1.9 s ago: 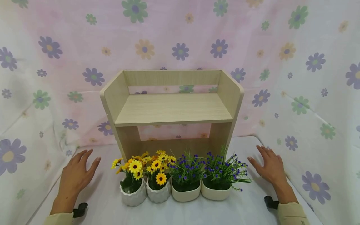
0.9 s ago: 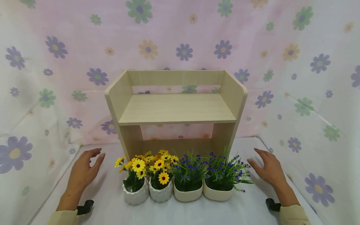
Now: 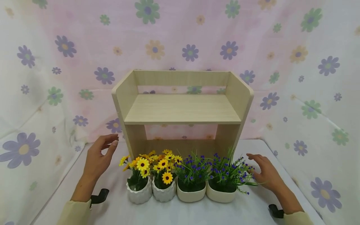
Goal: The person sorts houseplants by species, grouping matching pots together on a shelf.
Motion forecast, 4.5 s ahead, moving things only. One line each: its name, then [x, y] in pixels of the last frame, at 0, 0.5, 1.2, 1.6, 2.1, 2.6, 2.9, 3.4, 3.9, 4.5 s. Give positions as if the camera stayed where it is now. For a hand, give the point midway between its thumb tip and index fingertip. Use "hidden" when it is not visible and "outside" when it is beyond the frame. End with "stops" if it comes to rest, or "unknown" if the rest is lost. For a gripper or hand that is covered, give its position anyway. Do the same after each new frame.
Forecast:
purple flowers in cream oval pot: [222, 183] [222, 183] [222, 183] [222, 183] [222, 183] [223, 183] [224, 183] [230, 175] [234, 167] [237, 157]
left hand: [114, 139] [121, 133] [125, 133] stops
right hand: [245, 163] [238, 169] [232, 183] [227, 186] [225, 186] [223, 186] [223, 184] [229, 179] [233, 174] [235, 161]

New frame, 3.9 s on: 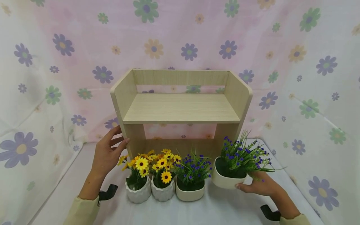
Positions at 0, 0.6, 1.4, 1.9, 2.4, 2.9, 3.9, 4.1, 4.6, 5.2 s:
purple flowers in cream oval pot: [233, 166] [236, 156] [219, 121] [196, 97] [179, 91] [164, 89] [152, 87] stops
right hand: [231, 173] [234, 160] [219, 126] [195, 107] [178, 102] [166, 100] [154, 97] [154, 97] [155, 96] [157, 96]

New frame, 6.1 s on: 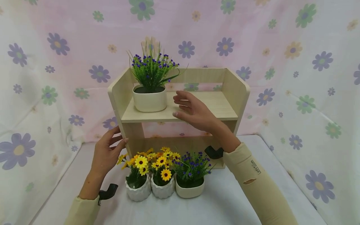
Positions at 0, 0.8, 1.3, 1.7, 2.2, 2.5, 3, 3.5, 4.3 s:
right hand: [172, 103] [194, 130] [206, 144] [210, 146] [205, 161] [200, 167] [192, 175] [188, 179] [191, 174]

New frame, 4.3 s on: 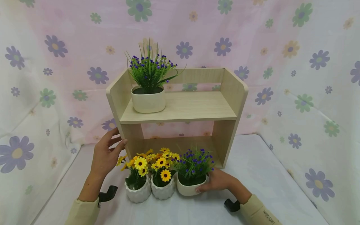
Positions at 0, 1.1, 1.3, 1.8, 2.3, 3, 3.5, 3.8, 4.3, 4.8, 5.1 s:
purple flowers in cream oval pot: [192, 176] [197, 162] [199, 159] [202, 154] [203, 140] [208, 102] [207, 89] [204, 88] [207, 85] stops
right hand: [191, 174] [199, 160] [199, 159] [201, 155] [205, 140] [212, 108] [210, 95] [207, 92] [213, 87] [216, 87] [217, 87]

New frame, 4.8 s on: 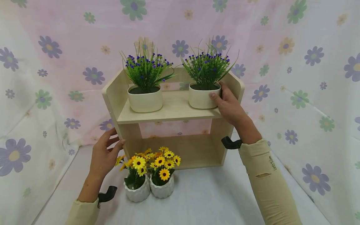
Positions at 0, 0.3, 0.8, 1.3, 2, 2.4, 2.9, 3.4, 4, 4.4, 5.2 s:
right hand: [212, 85] [213, 85] [214, 86] [216, 97] [203, 129] [190, 138] [179, 152] [172, 164] [162, 177] [157, 175] [156, 175]

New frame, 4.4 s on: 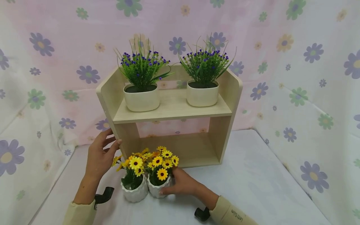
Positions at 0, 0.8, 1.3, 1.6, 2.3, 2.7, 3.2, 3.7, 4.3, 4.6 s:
yellow daisies in white round pot: [160, 174] [160, 174] [163, 169] [168, 162] [175, 153] [183, 146] [193, 141] [197, 140] [201, 139] [201, 138]
right hand: [155, 175] [153, 175] [158, 169] [165, 163] [173, 154] [181, 147] [190, 143] [194, 142] [199, 142] [200, 141]

